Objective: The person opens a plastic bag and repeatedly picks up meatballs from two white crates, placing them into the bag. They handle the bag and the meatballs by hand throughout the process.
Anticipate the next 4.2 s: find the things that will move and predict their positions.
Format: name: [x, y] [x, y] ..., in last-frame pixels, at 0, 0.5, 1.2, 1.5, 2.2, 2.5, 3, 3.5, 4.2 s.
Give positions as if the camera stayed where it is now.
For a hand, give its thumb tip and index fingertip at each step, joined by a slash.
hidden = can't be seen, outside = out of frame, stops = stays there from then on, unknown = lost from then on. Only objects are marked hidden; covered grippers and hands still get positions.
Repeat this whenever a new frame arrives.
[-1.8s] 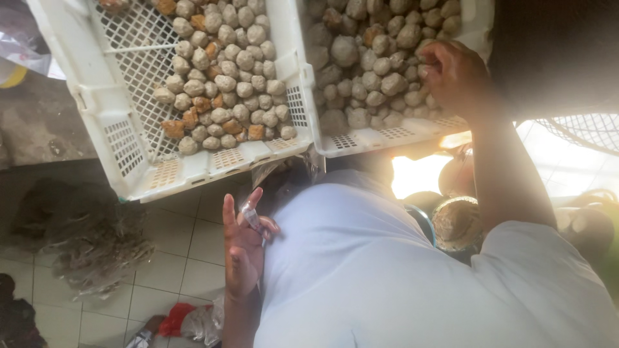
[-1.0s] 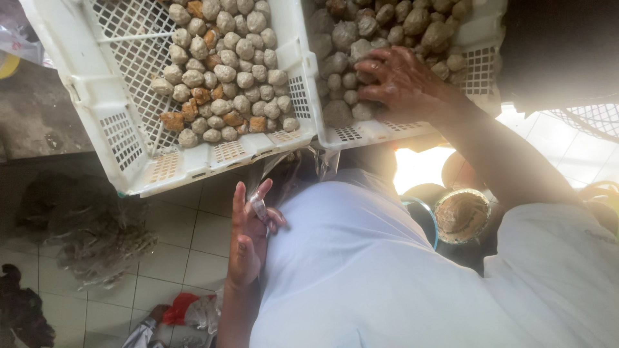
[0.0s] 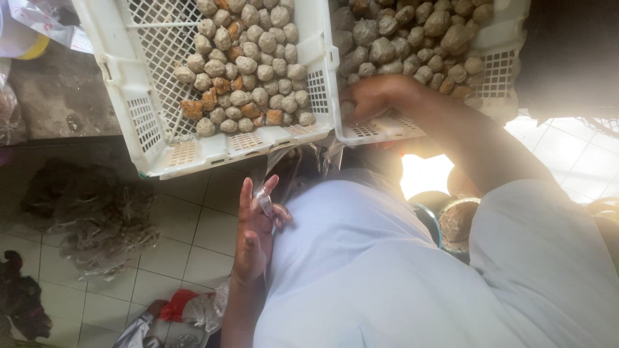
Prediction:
large grey meatball: [348, 109] [385, 86] [348, 110] stops
left hand: [245, 234]/[246, 180] [241, 230]/[244, 178] [239, 226]/[240, 173] [237, 224]/[237, 172] [238, 210]/[240, 166] [237, 209]/[237, 167] [231, 210]/[231, 168] [235, 211]/[236, 170] [235, 203]/[241, 155]
right hand: [353, 123]/[351, 111] [384, 80]/[366, 92] [399, 79]/[390, 40] unknown

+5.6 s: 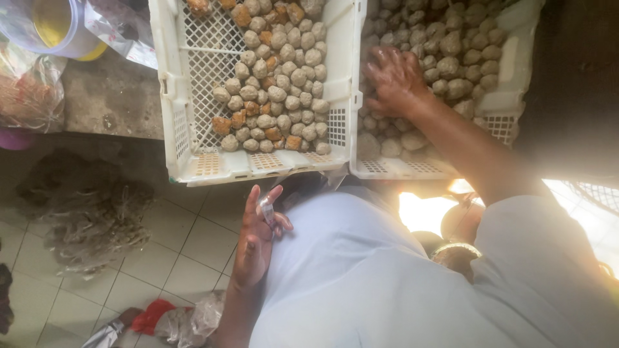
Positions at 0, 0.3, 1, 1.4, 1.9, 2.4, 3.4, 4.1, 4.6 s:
large grey meatball: hidden hidden hidden [389, 89] [363, 55] hidden hidden hidden hidden
left hand: [246, 238]/[255, 187] [240, 251]/[250, 196] [239, 252]/[247, 199] [239, 255]/[247, 201] [242, 254]/[249, 199] [234, 261]/[241, 204] [242, 251]/[250, 200] [237, 257]/[243, 203] [233, 256]/[240, 204]
right hand: [371, 98]/[370, 63] [416, 23]/[427, 7] [383, 93]/[389, 77] [386, 96]/[373, 79] [371, 55]/[358, 30] unknown

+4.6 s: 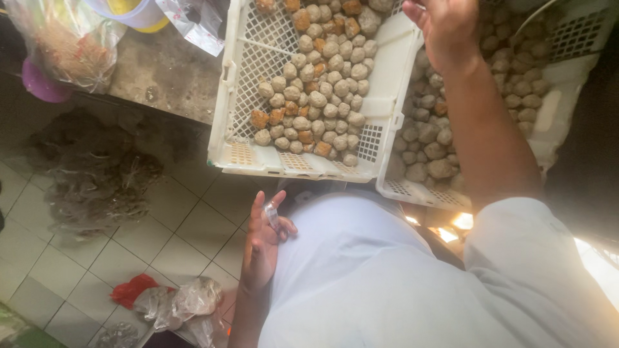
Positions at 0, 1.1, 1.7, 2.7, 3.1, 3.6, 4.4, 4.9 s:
large grey meatball: [394, 168] [394, 168] [394, 168] [394, 168] [394, 168] [394, 168] [390, 158] [435, 115]
large lumpy pale meatball: hidden hidden [404, 115] [359, 27] stops
left hand: [249, 243]/[260, 193] [258, 231]/[268, 184] [253, 234]/[265, 186] [251, 236]/[265, 188] [255, 230]/[270, 183] [257, 227]/[273, 180] [263, 225]/[277, 177] [265, 226]/[280, 180]

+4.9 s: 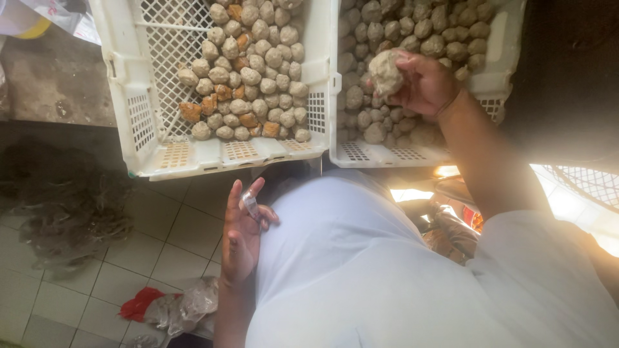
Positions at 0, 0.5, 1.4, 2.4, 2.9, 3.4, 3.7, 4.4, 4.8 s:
large grey meatball: [386, 72] hidden hidden [360, 10] stops
left hand: [228, 234]/[239, 180] [229, 231]/[241, 177] [227, 233]/[238, 179] [231, 227]/[244, 175] [237, 224]/[253, 174] [243, 216]/[259, 172] [239, 214]/[256, 169] [233, 223]/[246, 176] [232, 224]/[246, 177]
right hand: [402, 55]/[376, 57] [358, 126]/[358, 118] [359, 95]/[357, 75] [382, 69]/[406, 62] [444, 58]/[472, 46] [384, 64]/[418, 50] [336, 108]/[354, 72] [385, 79]/[392, 43] [411, 30]/outside

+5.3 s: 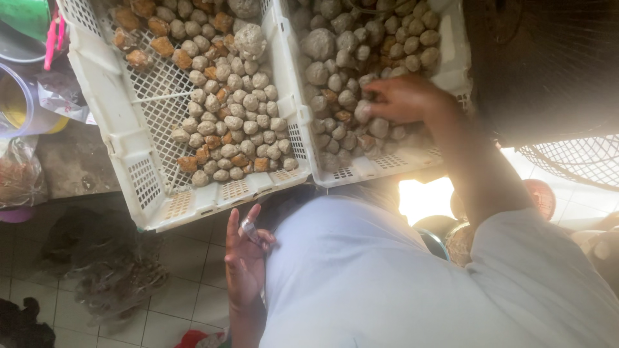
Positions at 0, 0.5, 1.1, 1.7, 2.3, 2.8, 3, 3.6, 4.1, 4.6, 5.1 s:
large lumpy pale meatball: [251, 42] [251, 42] [251, 42] [251, 42] [251, 42] [251, 42] [239, 42] [248, 59] [241, 76] [196, 38] [196, 38]
left hand: [225, 260]/[235, 212] [227, 261]/[237, 212] [227, 254]/[237, 208] [236, 250]/[242, 204] [220, 290]/[231, 240] [181, 325]/[196, 278] [180, 321]/[194, 271] [188, 310]/[193, 261] [192, 307]/[209, 267] [192, 323]/[201, 268] [199, 326]/[205, 273]
right hand: [368, 105]/[372, 79] [371, 24]/[390, 3] [366, 128]/[373, 96] [404, 90]/[405, 73] [417, 117]/[413, 103] [332, 105]/[329, 95] [266, 69]/[251, 52] [231, 42]/[223, 19] [256, 101]/[233, 83] [238, 92]/[223, 55] [232, 116]/[217, 67]

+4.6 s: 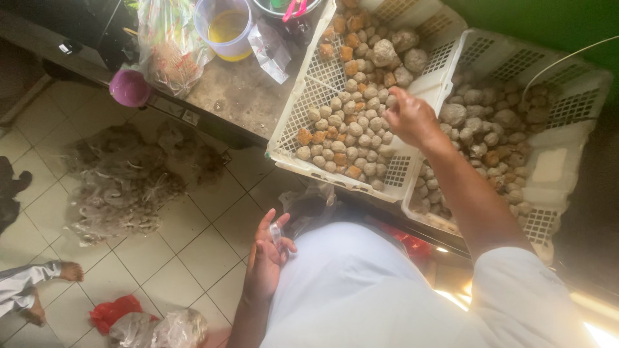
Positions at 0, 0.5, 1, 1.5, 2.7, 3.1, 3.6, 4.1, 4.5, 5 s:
left hand: [255, 241]/[273, 211] [256, 248]/[273, 216] [256, 251]/[273, 217] [264, 241]/[280, 212] [266, 246]/[284, 217] [268, 244]/[285, 216] [271, 244]/[288, 220] [270, 248]/[285, 220] stops
right hand: [385, 112]/[392, 85] [368, 124]/[383, 88] [373, 131]/[393, 95] [370, 129]/[392, 94] [373, 130]/[388, 94] [372, 128]/[386, 89] [388, 103]/[381, 63] [386, 98]/[383, 60] [383, 95]/[386, 59] [380, 95]/[384, 56]

